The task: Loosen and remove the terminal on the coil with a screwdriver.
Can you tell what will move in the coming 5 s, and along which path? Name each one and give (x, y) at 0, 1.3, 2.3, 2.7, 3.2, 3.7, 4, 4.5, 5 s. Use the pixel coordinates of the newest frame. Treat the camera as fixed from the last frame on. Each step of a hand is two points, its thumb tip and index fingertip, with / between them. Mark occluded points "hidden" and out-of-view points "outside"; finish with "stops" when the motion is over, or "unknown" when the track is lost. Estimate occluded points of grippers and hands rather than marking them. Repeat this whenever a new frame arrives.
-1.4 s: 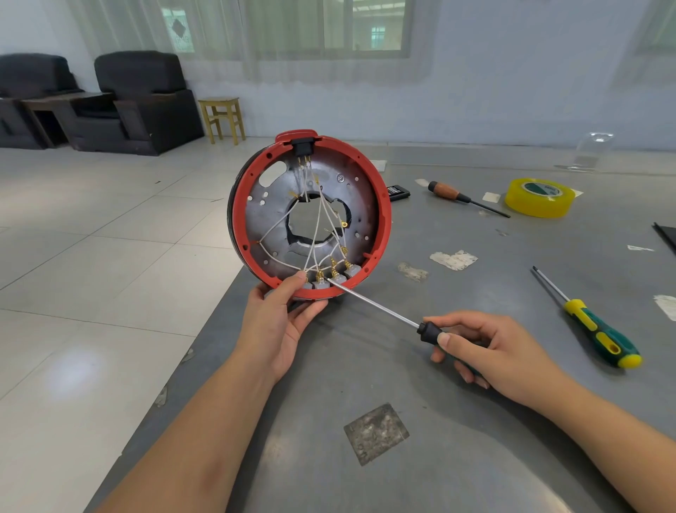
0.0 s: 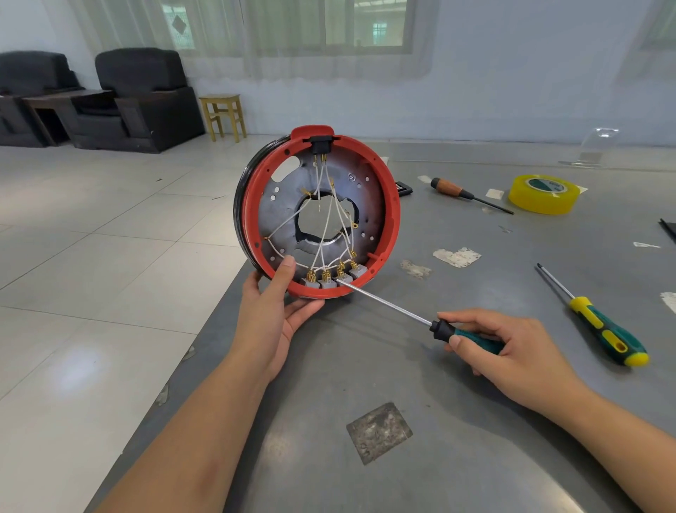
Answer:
round red and black appliance housing: (318, 214) (336, 216) (325, 214) (325, 214) (324, 214) (322, 214) (322, 216) (328, 218) (344, 227)
teal and black flathead screwdriver: (436, 327) (438, 325) (428, 333) (428, 329) (428, 331) (441, 329) (442, 342) (466, 339) (509, 321)
left hand: (293, 259)/(285, 261) (310, 270)/(292, 260) (303, 262)/(292, 264) (304, 263)/(291, 264) (302, 261)/(292, 266) (297, 258)/(297, 269) (296, 258)/(301, 273) (297, 259)/(308, 277) (308, 261)/(316, 280)
right hand: (454, 341)/(440, 320) (459, 341)/(441, 318) (443, 339)/(432, 327) (445, 334)/(433, 331) (443, 337)/(432, 330) (458, 346)/(445, 323) (463, 355)/(445, 331) (484, 348)/(466, 328) (492, 330)/(509, 318)

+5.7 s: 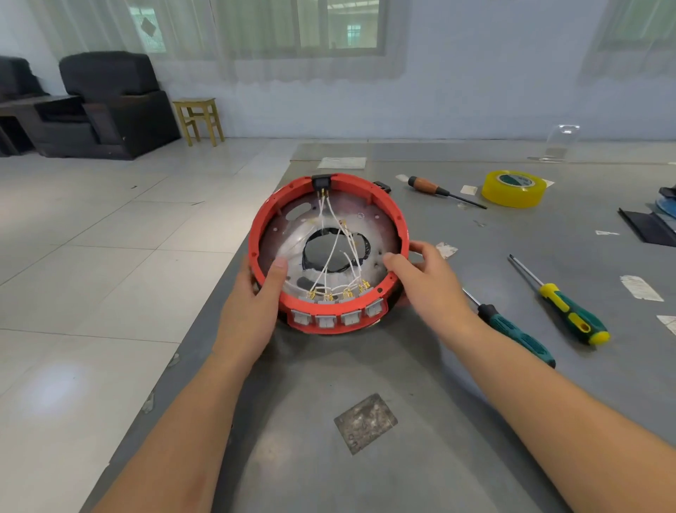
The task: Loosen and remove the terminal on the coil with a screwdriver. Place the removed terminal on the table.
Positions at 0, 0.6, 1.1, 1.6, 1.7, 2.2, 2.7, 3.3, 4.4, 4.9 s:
round red and black appliance housing: (328, 254) (327, 297) (326, 295) (326, 296) (326, 296) (326, 297) (329, 300) (321, 294) (323, 289) (337, 293)
white wire with brass terminals: hidden hidden (344, 287) (341, 278) (338, 269) (348, 268) (358, 251) (476, 219) (462, 227) (482, 231)
left hand: (280, 254)/(276, 255) (263, 271)/(259, 276) (310, 284)/(322, 299) (315, 292)/(326, 303) (316, 290)/(326, 301) (310, 270)/(321, 282) (321, 249)/(333, 263) (415, 255)/(400, 245) (407, 242)/(400, 233) (312, 220)/(321, 214)
right hand: (386, 254)/(395, 244) (382, 268)/(389, 288) (345, 289)/(361, 302) (344, 276)/(361, 294) (340, 268)/(357, 286) (343, 260)/(349, 276) (355, 250)/(351, 251) (477, 228)/(482, 221) (467, 223)/(467, 222) (371, 245)/(379, 249)

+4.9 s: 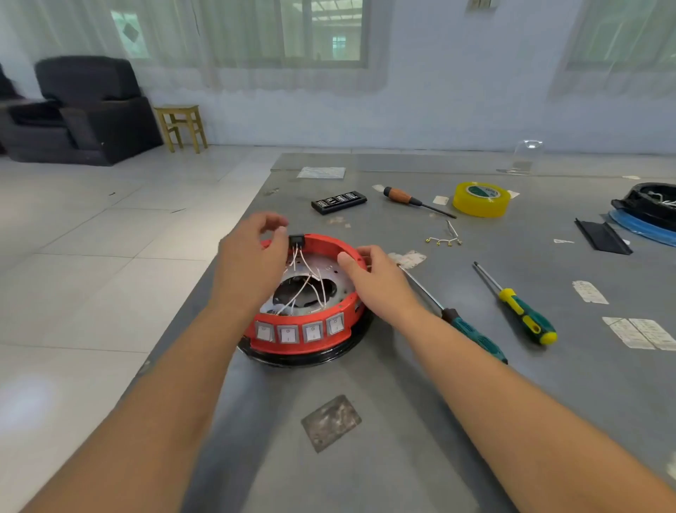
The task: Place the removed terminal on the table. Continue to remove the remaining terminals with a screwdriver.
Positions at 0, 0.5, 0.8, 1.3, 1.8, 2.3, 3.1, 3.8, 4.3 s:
round red and black appliance housing: (306, 298) (296, 298) (289, 279) (286, 281) (275, 259) (298, 239) (286, 225) (278, 224) (252, 216)
teal and black flathead screwdriver: (448, 313) (448, 313) (448, 313) (448, 313) (448, 313) (448, 313) (438, 309) (429, 305) (369, 283)
left hand: (281, 228)/(290, 222) (246, 288)/(240, 267) (250, 287)/(228, 245) (235, 290)/(211, 263) (215, 270)/(195, 250) (289, 277)/(239, 260) (308, 287)/(273, 269) (303, 283)/(262, 267) (279, 280)/(234, 264)
right hand: (340, 252)/(349, 255) (355, 254)/(343, 268) (354, 245)/(348, 229) (347, 252)/(373, 248) (317, 284)/(317, 285) (337, 262)/(341, 263) (343, 255)/(354, 279) (416, 306)/(422, 298) (364, 270)/(359, 284)

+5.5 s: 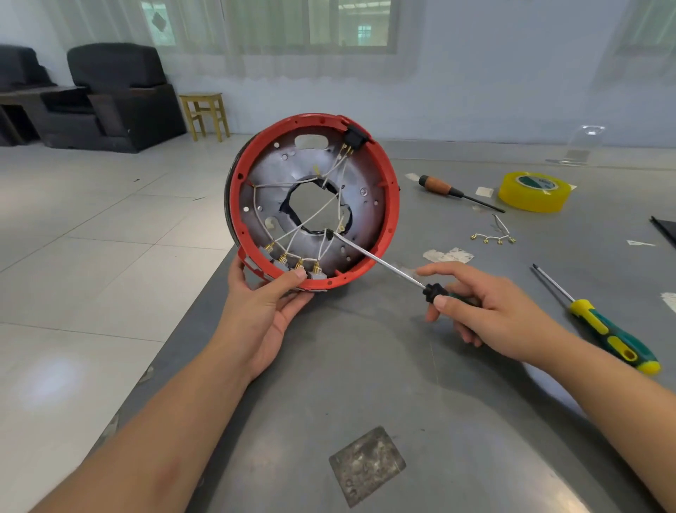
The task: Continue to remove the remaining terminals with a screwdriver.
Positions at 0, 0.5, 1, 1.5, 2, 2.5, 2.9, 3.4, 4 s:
round red and black appliance housing: (313, 203) (324, 206) (334, 214) (330, 207) (325, 208) (322, 207) (318, 206) (319, 206) (330, 208)
teal and black flathead screwdriver: (430, 290) (441, 304) (439, 310) (442, 295) (438, 301) (433, 302) (432, 296) (437, 302) (442, 298)
left hand: (306, 279)/(270, 244) (309, 280)/(270, 243) (313, 286)/(281, 244) stops
right hand: (437, 298)/(417, 273) (451, 307)/(429, 294) (448, 313)/(424, 301) (446, 298)/(422, 288) (445, 311)/(417, 292) (449, 316)/(418, 295) (451, 307)/(421, 289) (447, 312)/(419, 292) (451, 307)/(424, 289)

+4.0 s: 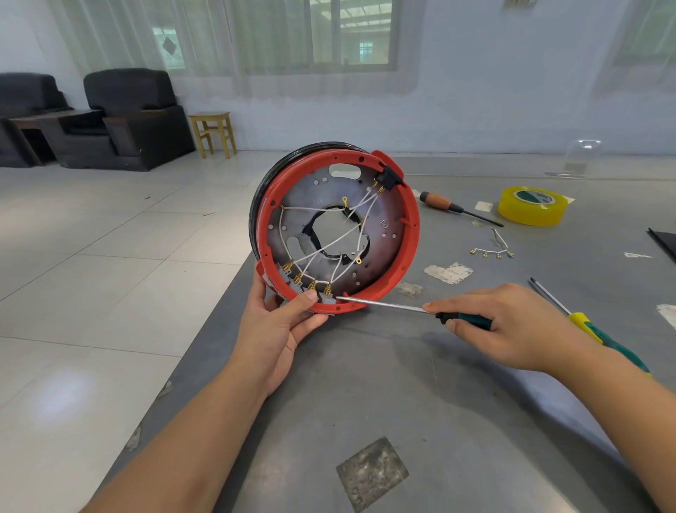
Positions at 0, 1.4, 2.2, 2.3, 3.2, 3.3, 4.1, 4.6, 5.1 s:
round red and black appliance housing: (335, 228) (325, 226) (308, 225) (305, 225) (292, 223) (295, 224) (316, 229) stops
teal and black flathead screwdriver: (440, 313) (433, 319) (418, 324) (415, 324) (407, 327) (409, 326) (417, 326) (416, 322) (412, 333)
left hand: (316, 296)/(291, 261) (311, 294)/(286, 262) (303, 290)/(280, 269) (301, 289)/(279, 269) (293, 285)/(271, 275) (290, 283)/(274, 275) (297, 300)/(286, 277) (298, 308)/(284, 282) (300, 308)/(281, 279)
right hand: (450, 321)/(424, 304) (444, 328)/(416, 311) (432, 334)/(406, 314) (429, 335)/(403, 315) (414, 336)/(397, 313) (417, 336)/(398, 314) (430, 334)/(401, 317) (425, 324)/(392, 308) (421, 340)/(389, 318)

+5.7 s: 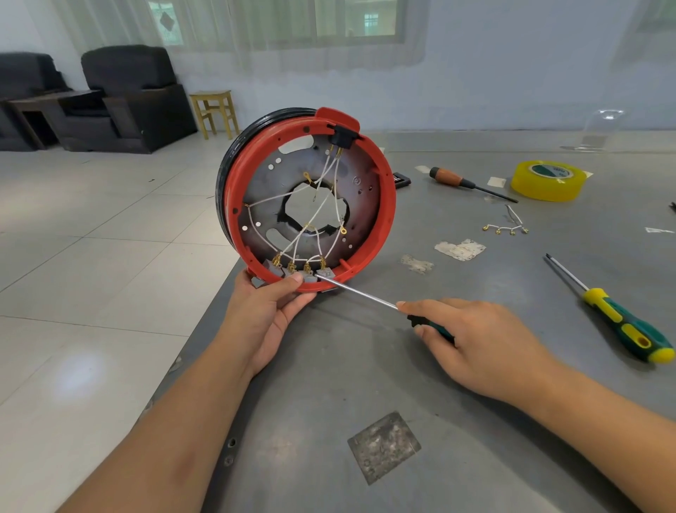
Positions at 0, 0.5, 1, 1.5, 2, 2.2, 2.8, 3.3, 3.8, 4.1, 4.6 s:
round red and black appliance housing: (306, 200) (294, 198) (300, 199) (305, 199) (328, 202) (326, 202) (315, 201) (309, 200) (309, 201) (320, 203) (323, 205)
teal and black flathead screwdriver: (413, 317) (403, 321) (400, 323) (415, 312) (422, 301) (421, 302) (415, 304) (420, 300) (418, 335) (422, 349) (422, 349)
left hand: (301, 279)/(278, 256) (297, 277)/(281, 262) (300, 277)/(278, 257) (298, 275)/(276, 253) (303, 277)/(296, 261) (302, 275)/(297, 262) (298, 272)/(290, 262) stops
right hand: (421, 324)/(395, 303) (409, 329)/(390, 309) (404, 324)/(389, 315) (425, 320)/(400, 301) (435, 310)/(406, 291) (436, 311)/(408, 293) (429, 317)/(404, 295) (427, 314)/(410, 282) (426, 340)/(406, 324) (408, 321)/(400, 300) (346, 258)/(348, 277)

